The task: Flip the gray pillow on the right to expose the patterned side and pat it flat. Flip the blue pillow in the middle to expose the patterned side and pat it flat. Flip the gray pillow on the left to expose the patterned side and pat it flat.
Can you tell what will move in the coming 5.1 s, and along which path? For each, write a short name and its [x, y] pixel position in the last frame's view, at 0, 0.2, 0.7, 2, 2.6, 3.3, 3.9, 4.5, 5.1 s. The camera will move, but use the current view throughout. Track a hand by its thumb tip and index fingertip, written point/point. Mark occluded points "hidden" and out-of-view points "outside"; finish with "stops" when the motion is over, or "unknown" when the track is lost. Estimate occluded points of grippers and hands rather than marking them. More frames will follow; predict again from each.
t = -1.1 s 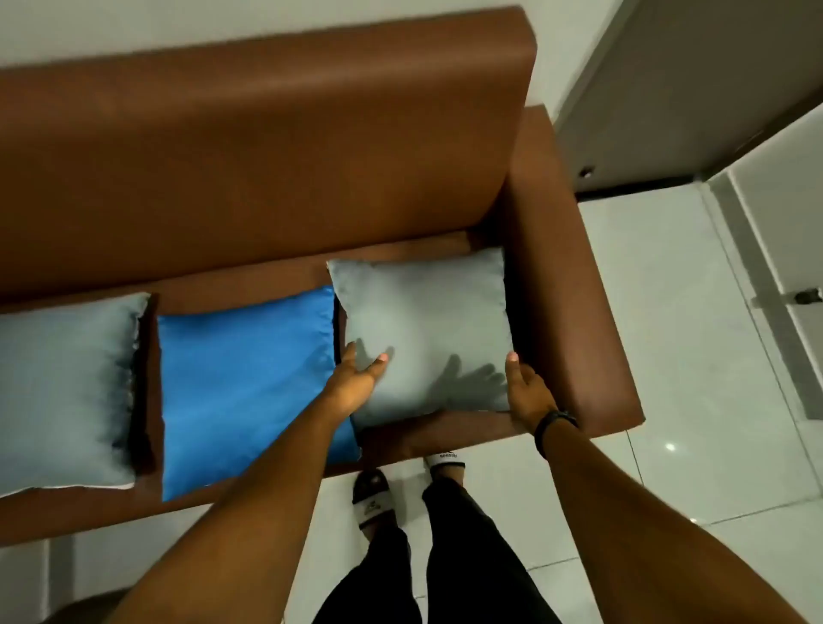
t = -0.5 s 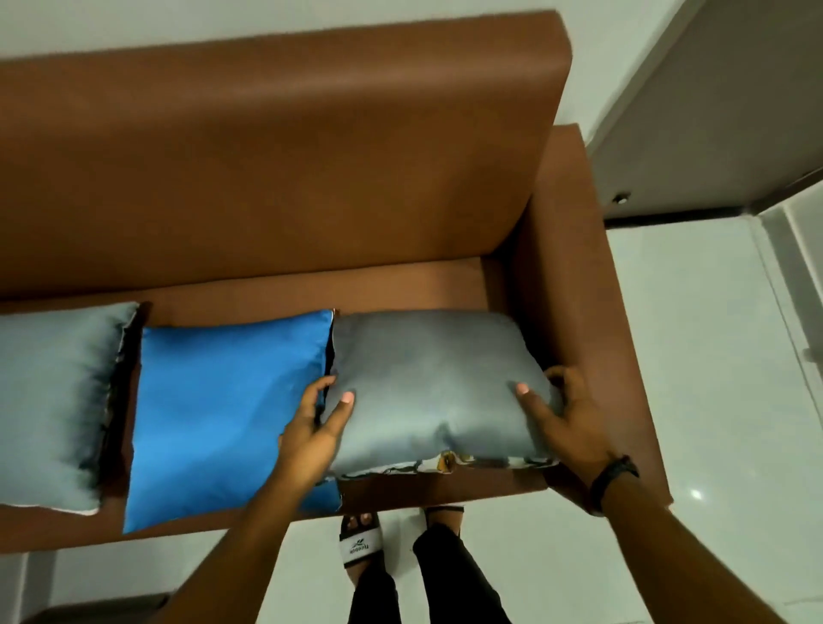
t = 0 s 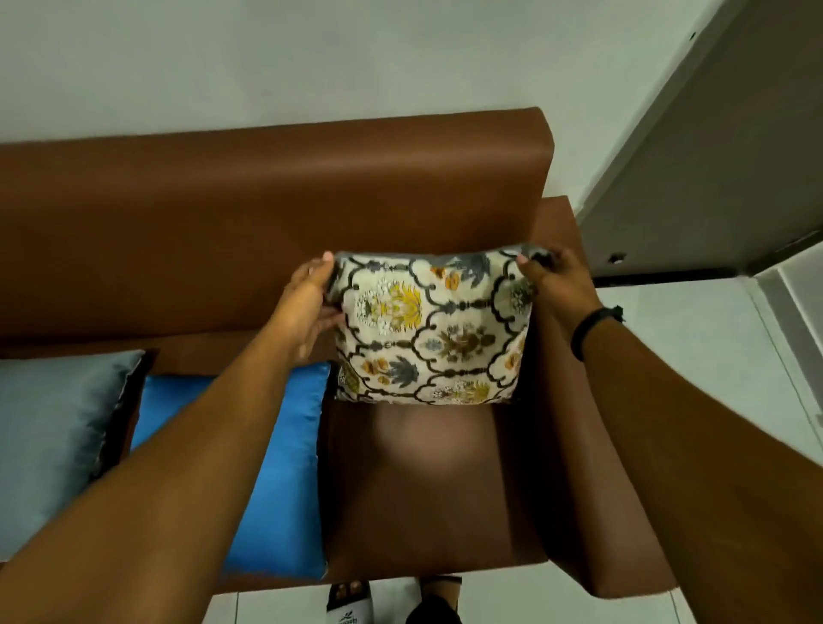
gray-backed cream floral pillow: [433, 328] [435, 319] [374, 373] stops
blue fan-patterned pillow: [264, 470] [264, 470] [264, 470] [180, 376] [212, 323] [243, 326] stops
gray-backed cream floral pillow: [54, 437] [54, 437] [54, 437] [54, 437] [54, 437] [54, 437] [53, 449] [71, 332] [109, 325]
left hand: [332, 256]/[332, 262] [406, 304]/[353, 251] [402, 357]/[396, 302] [48, 330]/[79, 346] [211, 396]/[200, 329] [35, 401]/[0, 370] outside outside outside
right hand: [517, 257]/[532, 248] [480, 293]/[514, 255] [458, 378]/[463, 321] [276, 294]/[267, 330] [219, 392]/[202, 332] [199, 409]/[235, 397] outside/[14, 454] outside/[26, 290] [0, 399]/[2, 330]

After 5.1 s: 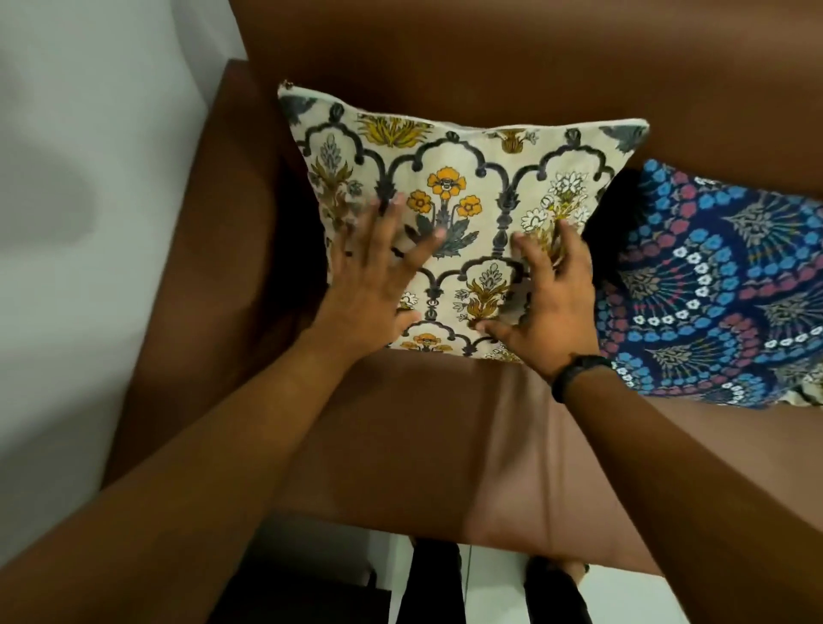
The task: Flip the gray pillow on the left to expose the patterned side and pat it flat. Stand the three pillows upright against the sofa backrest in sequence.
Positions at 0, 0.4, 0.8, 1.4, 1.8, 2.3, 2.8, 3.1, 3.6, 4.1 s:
gray-backed cream floral pillow: [809, 390] [809, 390] [809, 390] [809, 390] [809, 390] [809, 390] [809, 390] outside outside outside
blue fan-patterned pillow: [714, 289] [714, 289] [714, 289] [714, 289] [705, 285] [698, 242] [663, 240] [648, 255] stops
gray-backed cream floral pillow: [453, 232] [448, 231] [334, 212] [342, 220] [329, 246] [329, 246] [329, 246] [329, 246] hidden hidden
left hand: [420, 317]/[427, 214] [404, 306]/[300, 224] [367, 318]/[257, 329] [405, 336]/[303, 352] [697, 329]/[656, 230] [685, 333]/[588, 268] [678, 340]/[595, 319] outside outside outside
right hand: [481, 320]/[526, 233] [484, 294]/[564, 192] [406, 213]/[335, 80] [462, 251]/[509, 138] [799, 314]/outside outside outside outside outside outside

